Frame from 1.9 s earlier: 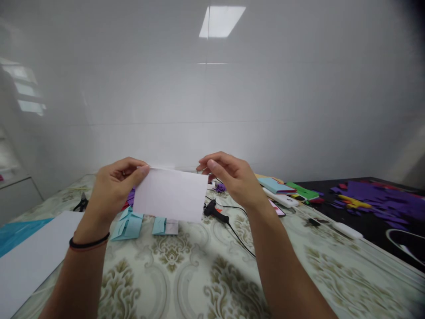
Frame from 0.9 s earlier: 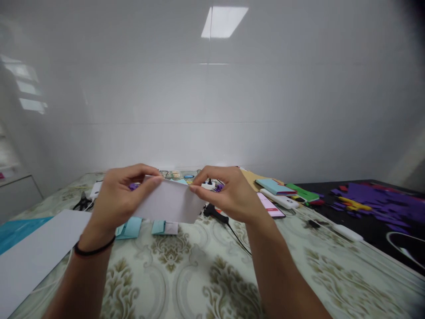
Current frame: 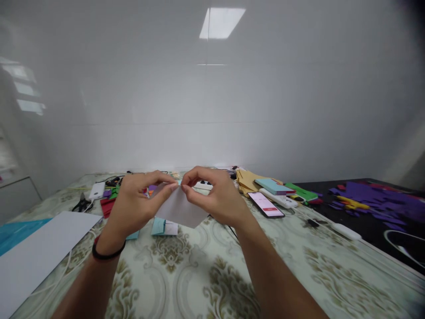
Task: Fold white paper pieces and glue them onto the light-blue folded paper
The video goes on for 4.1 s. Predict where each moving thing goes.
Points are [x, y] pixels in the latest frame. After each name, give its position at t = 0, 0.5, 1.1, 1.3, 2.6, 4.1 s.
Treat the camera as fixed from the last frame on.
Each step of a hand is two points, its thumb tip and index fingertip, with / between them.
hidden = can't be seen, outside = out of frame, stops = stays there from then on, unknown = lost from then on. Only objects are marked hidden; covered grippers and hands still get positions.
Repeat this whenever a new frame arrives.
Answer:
white paper piece: [179, 206] [161, 196] [175, 195] [179, 200] [179, 207] [183, 206]
left hand: [175, 185]/[177, 188] [144, 172]/[146, 175] [170, 182]/[173, 182] [173, 188]/[176, 191] [173, 194]/[176, 198] [178, 193]/[182, 200]
right hand: [184, 187]/[183, 189] [196, 184]/[195, 186] [192, 181]/[194, 187] [188, 188]/[189, 192] [186, 193]/[186, 196] [189, 194]/[188, 197]

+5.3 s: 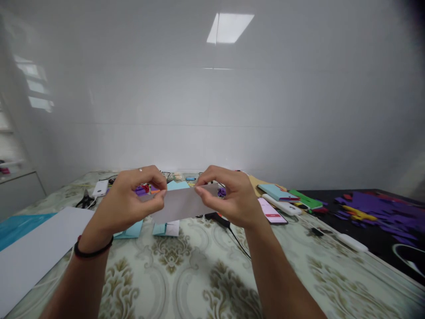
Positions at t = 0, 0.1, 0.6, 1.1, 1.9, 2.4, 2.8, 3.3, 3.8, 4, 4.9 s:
white paper piece: [184, 203] [188, 200] [185, 206] [177, 184] [192, 286] [202, 295] [205, 298] [205, 298] [204, 301] [205, 299] [202, 281]
white paper piece: hidden hidden hidden hidden hidden [164, 298] [165, 307] [165, 306] [165, 308] [166, 305] [168, 283]
left hand: [161, 192]/[165, 196] [155, 189]/[158, 193] [176, 197]/[174, 197] [157, 171]/[163, 184] [184, 234]/[184, 240] [168, 266]/[177, 254] [171, 273]/[182, 258] [171, 275]/[182, 258] [172, 275]/[182, 257] [174, 271]/[182, 255] unknown
right hand: [199, 188]/[199, 192] [205, 185]/[206, 189] [196, 190]/[196, 192] [202, 177]/[210, 182] [205, 220]/[205, 229] [203, 258]/[207, 268] [206, 259]/[209, 265] [207, 260]/[212, 266] [210, 263]/[217, 270] [208, 265]/[216, 270] [210, 260]/[222, 269]

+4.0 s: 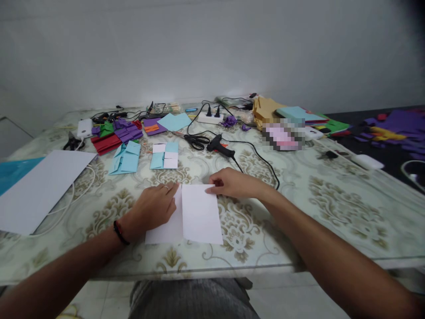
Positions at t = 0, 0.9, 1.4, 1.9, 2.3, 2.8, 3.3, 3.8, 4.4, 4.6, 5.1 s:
white paper piece: [201, 214] [199, 202] [199, 203] [201, 205] [202, 202] [205, 200] [203, 199] [206, 199] [209, 176] [204, 159] outside
white paper piece: [166, 222] [163, 208] [162, 200] [159, 202] [160, 201] [160, 201] [160, 202] [161, 202] [154, 207] stops
right hand: [206, 190]/[213, 193] [207, 186]/[219, 191] [205, 195]/[221, 201] [210, 200]/[224, 208] [210, 202]/[224, 210] [214, 205]/[227, 214] [212, 212]/[229, 222] [214, 215]/[231, 224] [219, 189]/[231, 200] [214, 161]/[226, 177] unknown

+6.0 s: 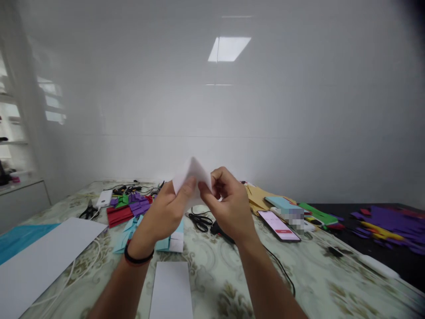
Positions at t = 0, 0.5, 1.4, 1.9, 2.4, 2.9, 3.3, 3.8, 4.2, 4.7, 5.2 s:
white paper piece: [193, 181] [176, 182] [203, 201] [208, 219] [210, 220] [210, 222] [210, 231] [206, 217] [206, 212] [204, 208] [205, 212]
left hand: [199, 178]/[204, 173] [189, 172]/[194, 170] [200, 193]/[199, 197] [203, 195]/[198, 205] [199, 196]/[205, 182] [198, 195]/[204, 182] [197, 194]/[204, 183] [195, 189]/[193, 167] [202, 196]/[197, 208] [201, 194]/[196, 206] [201, 195]/[195, 210]
right hand: [200, 186]/[211, 191] [189, 194]/[190, 188] [213, 186]/[212, 194] [210, 188]/[207, 195] [212, 191]/[210, 198] [212, 186]/[213, 195] [215, 182]/[215, 193] [205, 188]/[212, 201] [205, 185]/[210, 197] [202, 188]/[212, 201] [203, 184]/[208, 192]

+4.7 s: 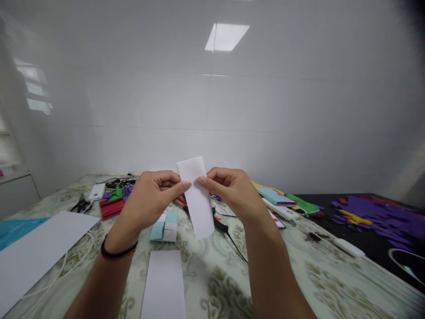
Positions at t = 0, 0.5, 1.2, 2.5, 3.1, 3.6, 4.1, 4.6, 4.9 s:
white paper piece: [197, 198] [197, 201] [196, 203] [189, 183] [192, 182] [189, 173] [186, 168] [182, 161] [181, 157]
left hand: [193, 184]/[189, 196] [194, 185]/[188, 200] [194, 186]/[187, 197] [185, 179]/[183, 189] [190, 185]/[186, 196] [192, 186]/[187, 195] [189, 183]/[183, 192] [187, 182]/[180, 191] [185, 180]/[179, 190]
right hand: [195, 178]/[205, 191] [196, 174]/[201, 182] [198, 169]/[199, 177] [194, 177]/[195, 183] [195, 174]/[196, 181] [195, 176]/[197, 182] [194, 176]/[197, 185] [192, 177]/[195, 185] [190, 177]/[194, 184]

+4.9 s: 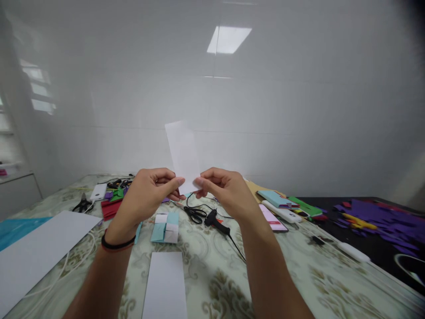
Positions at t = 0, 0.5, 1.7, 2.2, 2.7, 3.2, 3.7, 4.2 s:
white paper piece: [183, 158] [179, 170] [187, 200] [189, 205] [169, 195] [180, 198] [165, 189] [155, 186]
left hand: [187, 181]/[181, 191] [186, 177]/[181, 175] [190, 180]/[178, 193] [188, 178]/[187, 184] [167, 171]/[164, 177] [183, 175]/[179, 182] [161, 164]/[157, 172] [162, 169]/[156, 178]
right hand: [193, 178]/[196, 185] [191, 181]/[194, 191] [192, 180]/[192, 184] [190, 185]/[193, 190] [187, 182]/[188, 182] [185, 184]/[187, 188] [186, 193]/[188, 195] [191, 184]/[193, 186]

